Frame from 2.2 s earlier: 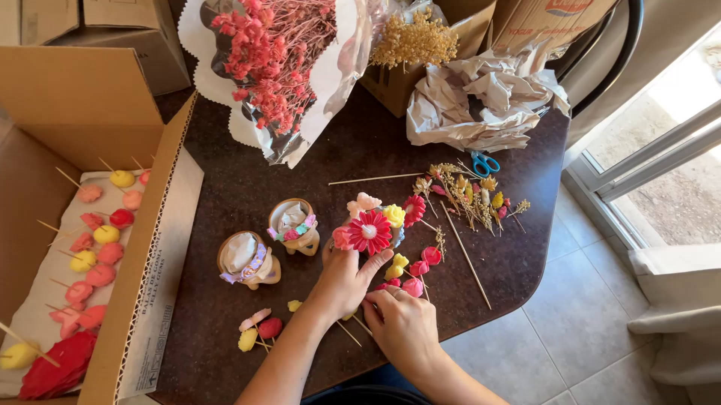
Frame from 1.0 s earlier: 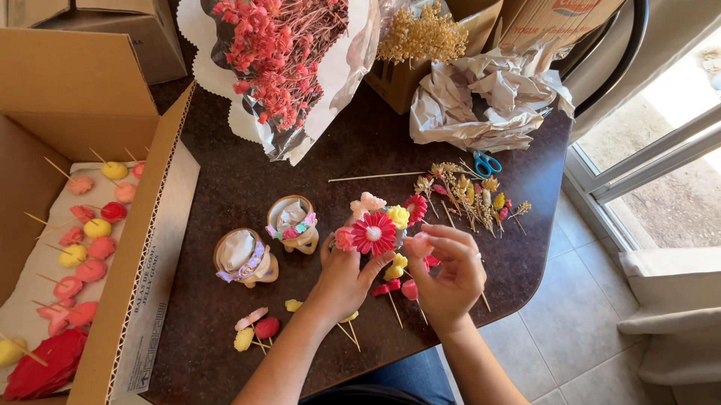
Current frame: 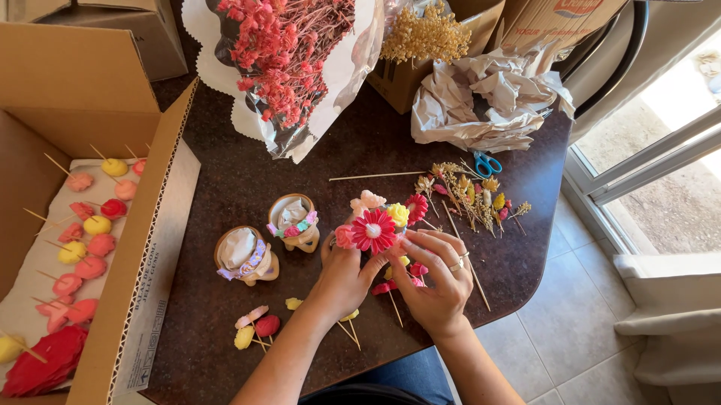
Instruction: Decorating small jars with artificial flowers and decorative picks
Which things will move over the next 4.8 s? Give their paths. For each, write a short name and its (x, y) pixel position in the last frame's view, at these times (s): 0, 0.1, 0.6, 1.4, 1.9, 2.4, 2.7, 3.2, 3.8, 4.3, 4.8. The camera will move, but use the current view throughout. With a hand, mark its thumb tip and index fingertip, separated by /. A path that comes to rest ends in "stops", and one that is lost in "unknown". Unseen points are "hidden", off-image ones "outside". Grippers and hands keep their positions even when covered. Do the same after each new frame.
small jar with blue trim and flowers: (375, 241) (376, 240) (377, 241) (381, 240) (374, 233) (377, 256) (374, 247) stops
pale pink rose pick: (398, 244) (400, 246) (402, 245) (402, 245) (392, 242) (344, 231) stops
left hand: (388, 252)/(379, 223) (388, 253)/(378, 222) (372, 291)/(345, 246) (356, 250)/(348, 228) (319, 317)/(308, 287) (352, 298)/(347, 242) (355, 285)/(340, 240) (351, 285)/(350, 261) (381, 268)/(364, 196) (310, 314)/(290, 244) (270, 337)/(258, 346)
right hand: (392, 248)/(403, 247) (391, 252)/(408, 240) (387, 264)/(420, 213) (378, 257)/(408, 223) (373, 254)/(402, 209) (372, 274)/(392, 257) (396, 262)/(407, 251) (397, 240)/(396, 214) (399, 252)/(426, 192) (362, 258)/(430, 200) (402, 261)/(472, 218)

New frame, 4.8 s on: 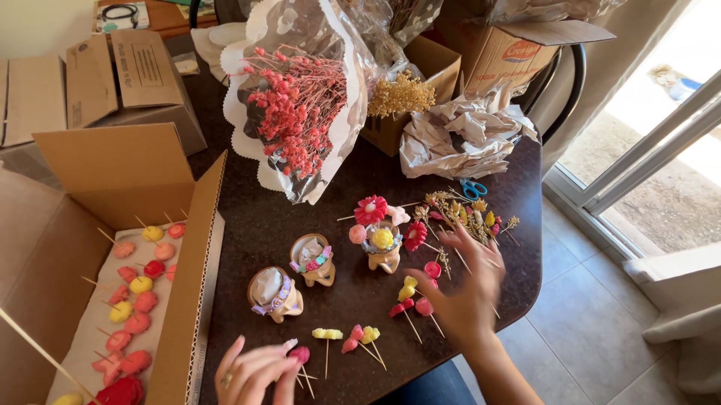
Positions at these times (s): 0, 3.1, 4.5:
small jar with multicolored flower trim: (312, 259) (312, 259) (335, 292)
long wooden skewer: (462, 261) (455, 266) (305, 246)
left hand: (305, 354)/(296, 361) (325, 384)/(312, 401) (369, 310)/(349, 269)
right hand: (409, 273)/(459, 227) (462, 272)/(474, 276) (359, 257)/(356, 260)

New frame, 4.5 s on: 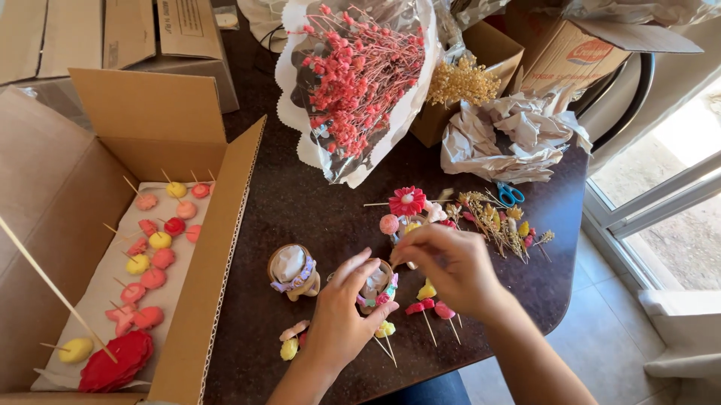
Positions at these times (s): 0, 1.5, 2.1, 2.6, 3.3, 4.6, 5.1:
long wooden skewer: (411, 249) (499, 261) (498, 274) stops
red daisy pick: (445, 225) (445, 225) (446, 234) (492, 193) (379, 245) (372, 254) (373, 266)
left hand: (395, 304)/(379, 259) (395, 302)/(377, 254) (394, 300)/(376, 255) (394, 301)/(374, 259) (395, 301)/(375, 267) (395, 303)/(370, 269) (380, 288)/(375, 250)
right hand: (402, 251)/(398, 253) (504, 274)/(503, 272) (449, 243)/(442, 229) (488, 206)/(502, 192) (388, 251)/(394, 246) (383, 264)/(379, 255) (392, 276)/(398, 241)

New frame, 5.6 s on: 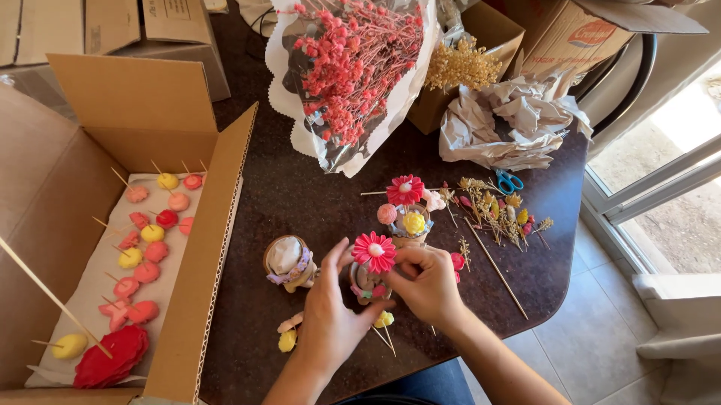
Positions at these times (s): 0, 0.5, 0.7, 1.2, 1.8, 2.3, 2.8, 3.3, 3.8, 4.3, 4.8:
long wooden skewer: (496, 269) (496, 269) (496, 269) (496, 269) (496, 269) (496, 269) (496, 269) (496, 269) (497, 256) (493, 237) (427, 220)
pink tulip bud pick: (443, 296) (443, 296) (443, 296) (443, 296) (443, 296) (449, 299) (461, 280) (448, 293) stops
left hand: (395, 304)/(346, 240) (387, 299)/(348, 238) (385, 295)/(355, 245) (387, 296)/(360, 247) (384, 299)/(340, 233) (387, 299)/(339, 235) (382, 295)/(337, 237) (382, 295)/(338, 237) (380, 295)/(338, 238) (384, 292)/(338, 238) (379, 289)/(335, 240)
right hand: (385, 268)/(399, 281) (384, 277)/(408, 279) (374, 275)/(381, 277) (386, 281)/(393, 283) (502, 299)/(501, 292) (451, 317)/(455, 322) (454, 293)/(462, 303) (474, 310)/(470, 309) (509, 286)/(508, 287) (458, 261)/(451, 259) (401, 251)/(395, 250)

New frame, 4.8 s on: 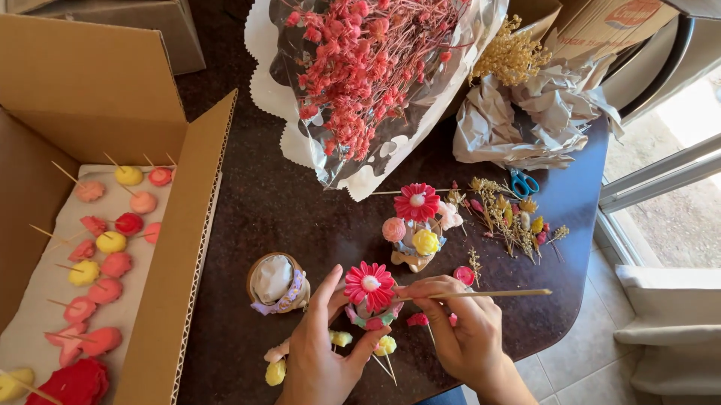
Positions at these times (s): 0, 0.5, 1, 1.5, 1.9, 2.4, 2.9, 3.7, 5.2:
long wooden skewer: (473, 295) (450, 295) (516, 275) (497, 293) stops
pink tulip bud pick: (466, 333) (466, 333) (466, 333) (467, 328) (497, 328) (420, 286) (402, 291) (411, 287) (403, 284)
left hand: (388, 329)/(335, 269) (389, 330)/(338, 270) (391, 336)/(340, 271) (392, 337)/(339, 272) (391, 334)/(341, 272) (388, 332)/(338, 269) (384, 332)/(341, 271) (386, 321)/(344, 272) (389, 334)/(355, 323)
right hand: (420, 298)/(412, 295) (409, 300)/(401, 298) (520, 310)/(520, 298) (455, 340)/(461, 321) (491, 337)/(497, 319) (419, 295)/(437, 287) (398, 302)/(415, 290) (407, 297)/(419, 279) (403, 295)/(404, 280)

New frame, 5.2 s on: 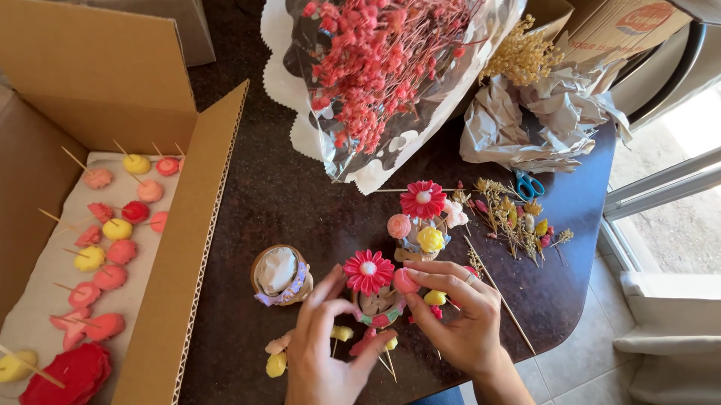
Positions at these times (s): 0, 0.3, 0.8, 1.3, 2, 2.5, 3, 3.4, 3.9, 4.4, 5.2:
left hand: (391, 329)/(357, 318) (387, 325)/(358, 305) (388, 327)/(368, 312) (387, 327)/(367, 310) (382, 330)/(369, 311) (366, 337)/(364, 330) (334, 358)/(324, 384) outside (351, 396)/outside outside (298, 371)/(295, 364)
right hand: (406, 291)/(408, 276) (406, 293)/(413, 271) (398, 296)/(408, 278) (424, 298)/(418, 270) (464, 352)/(467, 357) (440, 352)/(448, 343) (433, 352)/(438, 357) (377, 367)/(383, 365) (413, 365)/(416, 366) (393, 375)/(396, 371) (525, 326)/(533, 318)

